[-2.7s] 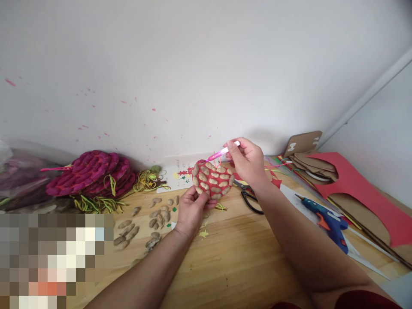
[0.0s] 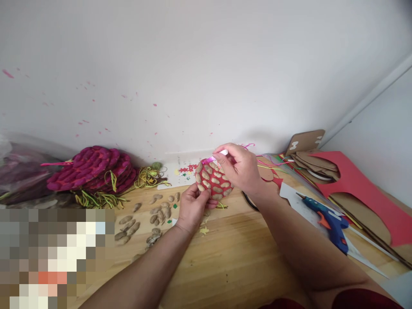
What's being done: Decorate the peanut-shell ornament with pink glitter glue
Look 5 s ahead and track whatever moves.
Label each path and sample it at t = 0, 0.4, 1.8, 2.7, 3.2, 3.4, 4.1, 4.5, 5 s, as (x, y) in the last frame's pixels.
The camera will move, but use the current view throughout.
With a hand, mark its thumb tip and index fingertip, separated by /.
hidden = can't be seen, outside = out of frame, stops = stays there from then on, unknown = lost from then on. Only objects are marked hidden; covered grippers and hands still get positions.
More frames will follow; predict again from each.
right hand: (216, 153)/(215, 156) (215, 155)/(214, 157) (213, 160)/(212, 162) (217, 154)/(216, 158) (220, 151)/(219, 154) (221, 150)/(219, 153) (219, 152)/(218, 155) (220, 151)/(219, 155) (223, 149)/(222, 153)

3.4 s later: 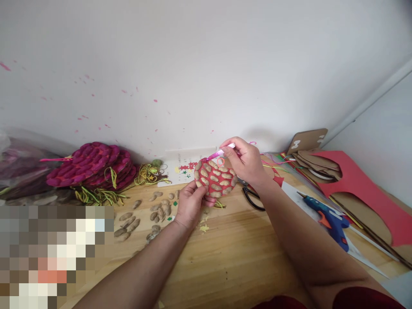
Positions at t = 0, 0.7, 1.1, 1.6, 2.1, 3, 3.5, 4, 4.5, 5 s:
pink and white glue brush: (219, 153) (218, 155) (219, 154) (221, 153) (225, 151) (244, 149) (247, 144) (231, 146) (213, 158) (213, 159)
right hand: (222, 147)/(220, 151) (220, 149)/(219, 153) (222, 149)/(220, 152) (224, 147)/(223, 150) (227, 144)/(226, 149) (242, 144)/(244, 148) (245, 139)/(246, 145) (238, 130)/(236, 140) (213, 152)/(216, 156) (211, 154)/(212, 157)

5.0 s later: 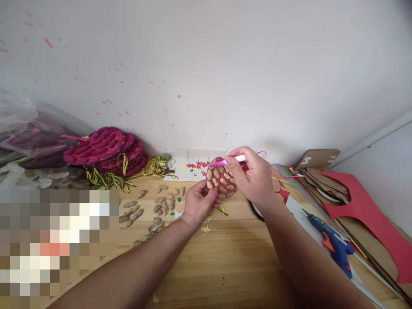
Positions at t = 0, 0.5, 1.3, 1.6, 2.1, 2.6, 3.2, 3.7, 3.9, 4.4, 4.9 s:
right hand: (227, 157)/(228, 160) (225, 161)/(225, 162) (225, 161)/(225, 163) (221, 166)/(222, 167) (222, 165)/(223, 167) (224, 163)/(224, 164) (223, 165)/(223, 166) (226, 161)/(226, 163) (229, 159)/(228, 161) (232, 156)/(231, 158) (226, 163)/(224, 164)

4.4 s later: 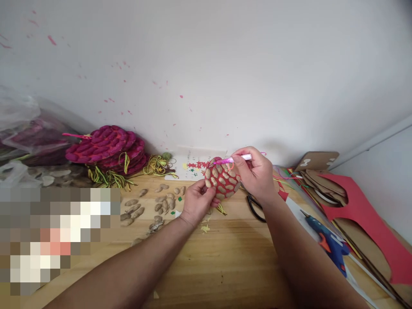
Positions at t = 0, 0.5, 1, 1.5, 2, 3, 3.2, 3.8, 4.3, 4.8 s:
pink and white glue brush: (232, 160) (227, 165) (229, 166) (234, 161) (239, 157) (255, 158) (259, 156) (260, 148) (235, 158) (235, 160)
right hand: (233, 157)/(232, 159) (227, 164)/(225, 165) (227, 163)/(227, 165) (238, 155)/(236, 158) (242, 152)/(239, 156) (254, 156)/(254, 159) (258, 152)/(257, 156) (267, 141)/(261, 146) (236, 155)/(235, 157) (235, 157)/(234, 159)

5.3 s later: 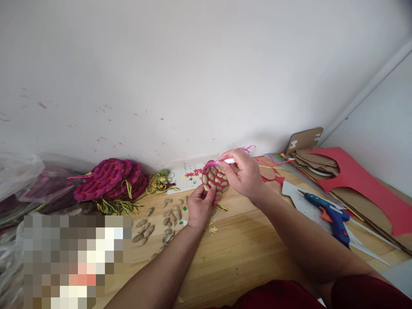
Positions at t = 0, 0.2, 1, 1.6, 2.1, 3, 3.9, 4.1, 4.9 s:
pink and white glue brush: (221, 162) (220, 165) (223, 160) (225, 157) (225, 157) (216, 172) (225, 159) stops
right hand: (220, 162)/(219, 163) (218, 164)/(217, 166) (224, 155)/(224, 157) (226, 152)/(226, 155) (226, 155)/(226, 156) (213, 172)/(213, 175) (226, 156)/(226, 157) stops

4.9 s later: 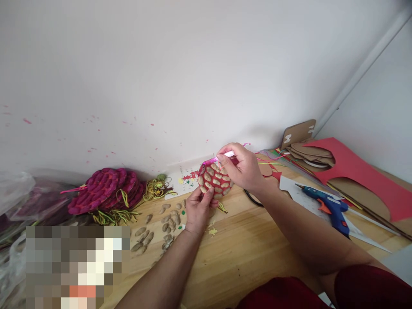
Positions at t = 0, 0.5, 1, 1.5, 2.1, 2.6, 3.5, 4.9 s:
right hand: (219, 155)/(220, 156) (220, 155)/(220, 156) (219, 157)/(219, 158) (220, 154)/(220, 156) (218, 157)/(218, 158) (215, 162)/(215, 164) (213, 164)/(213, 166) (215, 159)/(215, 161)

